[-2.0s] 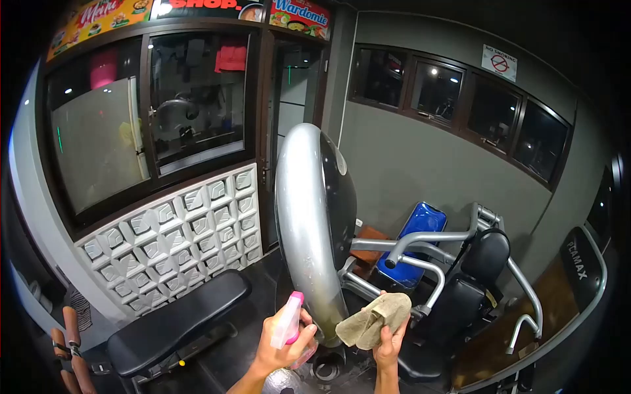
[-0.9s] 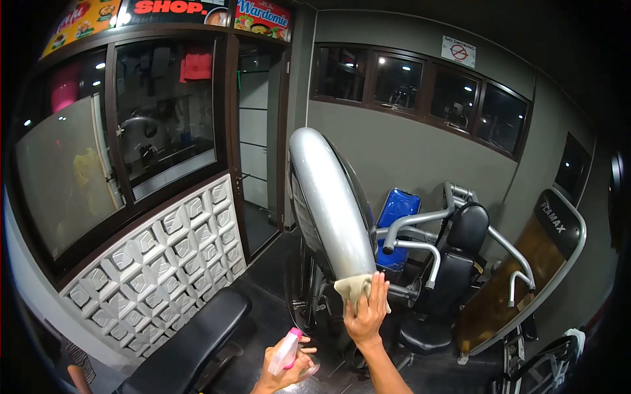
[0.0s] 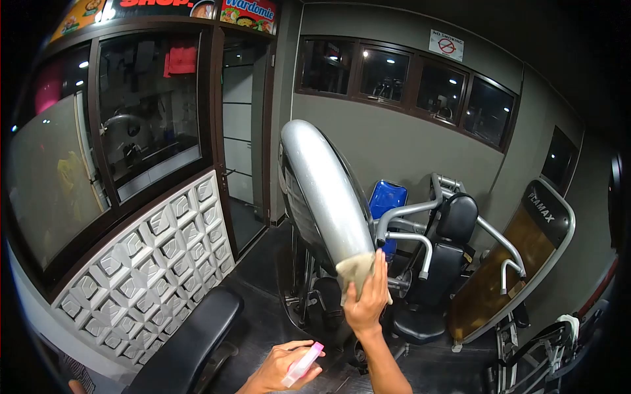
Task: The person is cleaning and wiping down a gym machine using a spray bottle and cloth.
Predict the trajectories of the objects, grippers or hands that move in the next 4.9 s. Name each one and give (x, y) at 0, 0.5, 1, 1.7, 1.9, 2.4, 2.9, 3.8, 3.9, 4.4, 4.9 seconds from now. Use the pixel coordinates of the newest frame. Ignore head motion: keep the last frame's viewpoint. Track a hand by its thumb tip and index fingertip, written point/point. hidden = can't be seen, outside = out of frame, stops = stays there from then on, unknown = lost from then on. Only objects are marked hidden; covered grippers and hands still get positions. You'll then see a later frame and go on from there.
clear spray bottle with pink nozzle: (301, 369) (298, 349) (301, 358) (283, 362) (282, 364) (290, 370) (295, 370) (270, 363) (266, 363) (271, 370) (270, 360)
beige cleaning cloth: (359, 275) (356, 216) (343, 250) (366, 309) (372, 280) (367, 243) (380, 287) (347, 261) (340, 242) (312, 174) (340, 184)
left hand: (318, 368)/(319, 353) (321, 360)/(323, 341) (321, 370)/(323, 347) (300, 372)/(301, 350) (301, 374)/(302, 350) (309, 380)/(311, 357) (312, 381)/(314, 358) (291, 370)/(288, 350) (287, 370)/(284, 348) (292, 376)/(290, 354) (291, 366)/(289, 344)
right hand: (351, 280)/(363, 263) (357, 227)/(364, 204) (340, 266)/(344, 242) (355, 311)/(378, 297) (365, 288)/(381, 265) (366, 257)/(374, 236) (375, 295)/(379, 279) (345, 275)/(344, 257) (339, 259)/(338, 235) (306, 194)/(306, 161) (340, 189)/(349, 170)

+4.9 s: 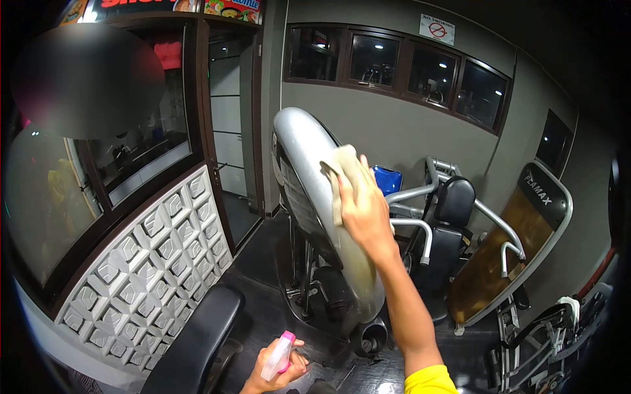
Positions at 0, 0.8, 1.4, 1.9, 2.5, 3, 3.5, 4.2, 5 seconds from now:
clear spray bottle with pink nozzle: (279, 361) (283, 336) (269, 333) (284, 348) (306, 352) (322, 351) (334, 366) (355, 370) (350, 381)
beige cleaning cloth: (341, 173) (317, 181) (310, 182) (362, 281) (369, 239) (371, 266) (373, 279) (362, 239) (351, 236)
left hand: (301, 365)/(296, 343) (304, 336)/(298, 316) (291, 326)/(280, 303) (309, 348)/(302, 320) (332, 352)/(331, 331) (344, 348)/(337, 324) (354, 358)/(344, 342) (372, 362)/(361, 336) (372, 375)/(365, 350)
right hand: (342, 179)/(349, 158) (320, 208)/(314, 171) (312, 201)/(307, 179) (355, 291)/(358, 283) (369, 253)/(381, 227) (368, 275)/(384, 249) (373, 286)/(387, 269) (367, 255)/(373, 217) (357, 249)/(358, 215)

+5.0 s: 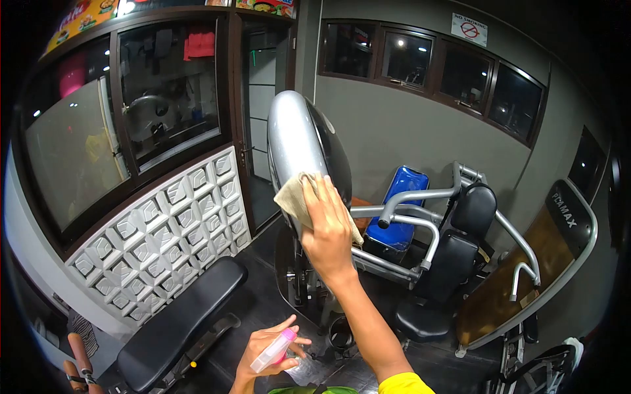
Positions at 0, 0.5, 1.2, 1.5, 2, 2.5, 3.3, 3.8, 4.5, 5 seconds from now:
clear spray bottle with pink nozzle: (277, 354) (258, 345) (261, 341) (267, 342) (267, 340) (268, 336) (282, 342) stops
beige cleaning cloth: (304, 203) (333, 274) (321, 198) (321, 210) (324, 219) (329, 216) (336, 237) (320, 191) (311, 158) (347, 275)
left hand: (304, 358)/(301, 327) (284, 359)/(279, 318) (285, 345)/(280, 315) (289, 345)/(285, 315) (289, 341)/(289, 317) (297, 340)/(286, 308) (306, 360)/(302, 322) (306, 343)/(301, 326) (306, 348)/(298, 317) (301, 338)/(301, 318)
right hand: (314, 219)/(308, 181) (332, 292)/(335, 269) (318, 212)/(336, 177) (322, 218)/(341, 190) (319, 242)/(328, 212) (330, 240)/(337, 208) (333, 258)/(341, 230) (321, 218)/(329, 184) (311, 172)/(320, 140) (336, 288)/(352, 268)

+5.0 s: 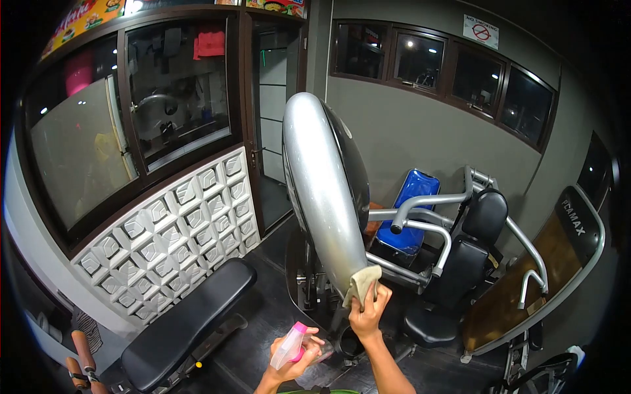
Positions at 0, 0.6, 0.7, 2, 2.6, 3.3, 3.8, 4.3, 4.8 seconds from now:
clear spray bottle with pink nozzle: (292, 351) (307, 356) (302, 355) (311, 366) (302, 365) (293, 364) (290, 361) (277, 355) (261, 339)
beige cleaning cloth: (362, 284) (330, 206) (338, 241) (334, 237) (361, 297) (351, 287) (327, 288) (346, 280) (314, 161)
left hand: (314, 347)/(315, 328) (320, 351)/(321, 340) (321, 355)/(321, 341) (329, 375)/(325, 351) unknown
right hand: (350, 296)/(367, 277) (332, 231)/(339, 199) (335, 262)/(345, 236) (334, 258)/(331, 230) (352, 306)/(336, 300) (332, 302)/(329, 282) (341, 304)/(325, 289) (351, 294)/(347, 276) (324, 182)/(319, 145)

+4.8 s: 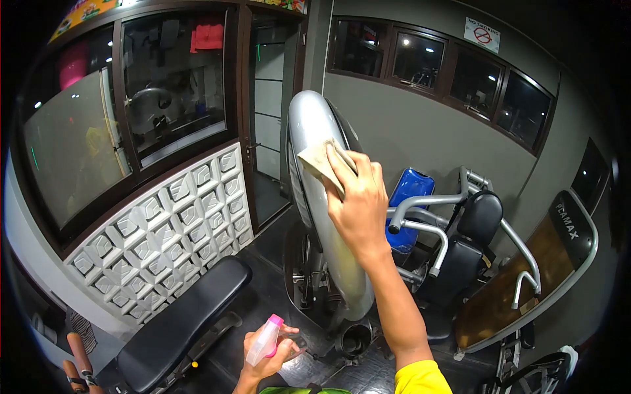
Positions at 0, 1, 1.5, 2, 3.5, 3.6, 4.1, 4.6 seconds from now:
clear spray bottle with pink nozzle: (268, 346) (235, 262) (255, 221) (249, 204) (233, 292) (234, 293) (244, 296) (242, 304)
beige cleaning cloth: (325, 164) (348, 212) (354, 219) (328, 203) (304, 96) (305, 104) (334, 124) (309, 96)
left hand: (290, 339)/(289, 329) (255, 262)/(256, 239) (276, 216)/(276, 204) (270, 194)/(270, 183) (251, 301)/(258, 288) (251, 305)/(258, 290) (265, 306)/(271, 292) (263, 316)/(268, 302)
right hand: (335, 187)/(332, 149) (348, 234)/(350, 200) (352, 236)/(360, 206) (336, 227)/(331, 190) (308, 106)/(314, 91) (312, 120)/(313, 97) (335, 137)/(339, 117) (314, 106)/(315, 94)

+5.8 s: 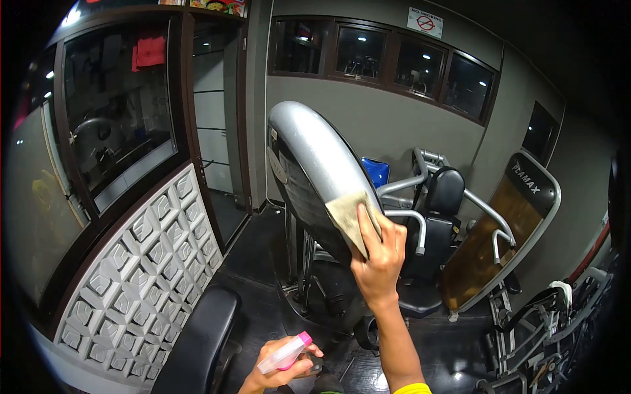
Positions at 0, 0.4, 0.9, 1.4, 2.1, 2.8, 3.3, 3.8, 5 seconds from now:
clear spray bottle with pink nozzle: (286, 360) (284, 359) (294, 359) (278, 353) (279, 350) (286, 351) (277, 343) (271, 345) (271, 348)
beige cleaning cloth: (354, 218) (370, 252) (347, 218) (352, 212) (384, 245) (382, 205) (347, 219) (356, 243) (336, 196)
left hand: (310, 363)/(313, 348) (306, 362)/(310, 349) (315, 363)/(319, 350) (302, 355)/(304, 341) (301, 353)/(302, 339) (309, 355)/(311, 343) (299, 345)/(299, 332) (293, 348)/(293, 335) (291, 352)/(292, 337)
right hand: (362, 241)/(359, 209) (369, 270)/(374, 244) (356, 242)/(352, 209) (359, 235)/(358, 199) (378, 260)/(393, 233) (384, 222)/(384, 200) (357, 244)/(349, 205) (367, 266)/(360, 237) (349, 213)/(343, 175)

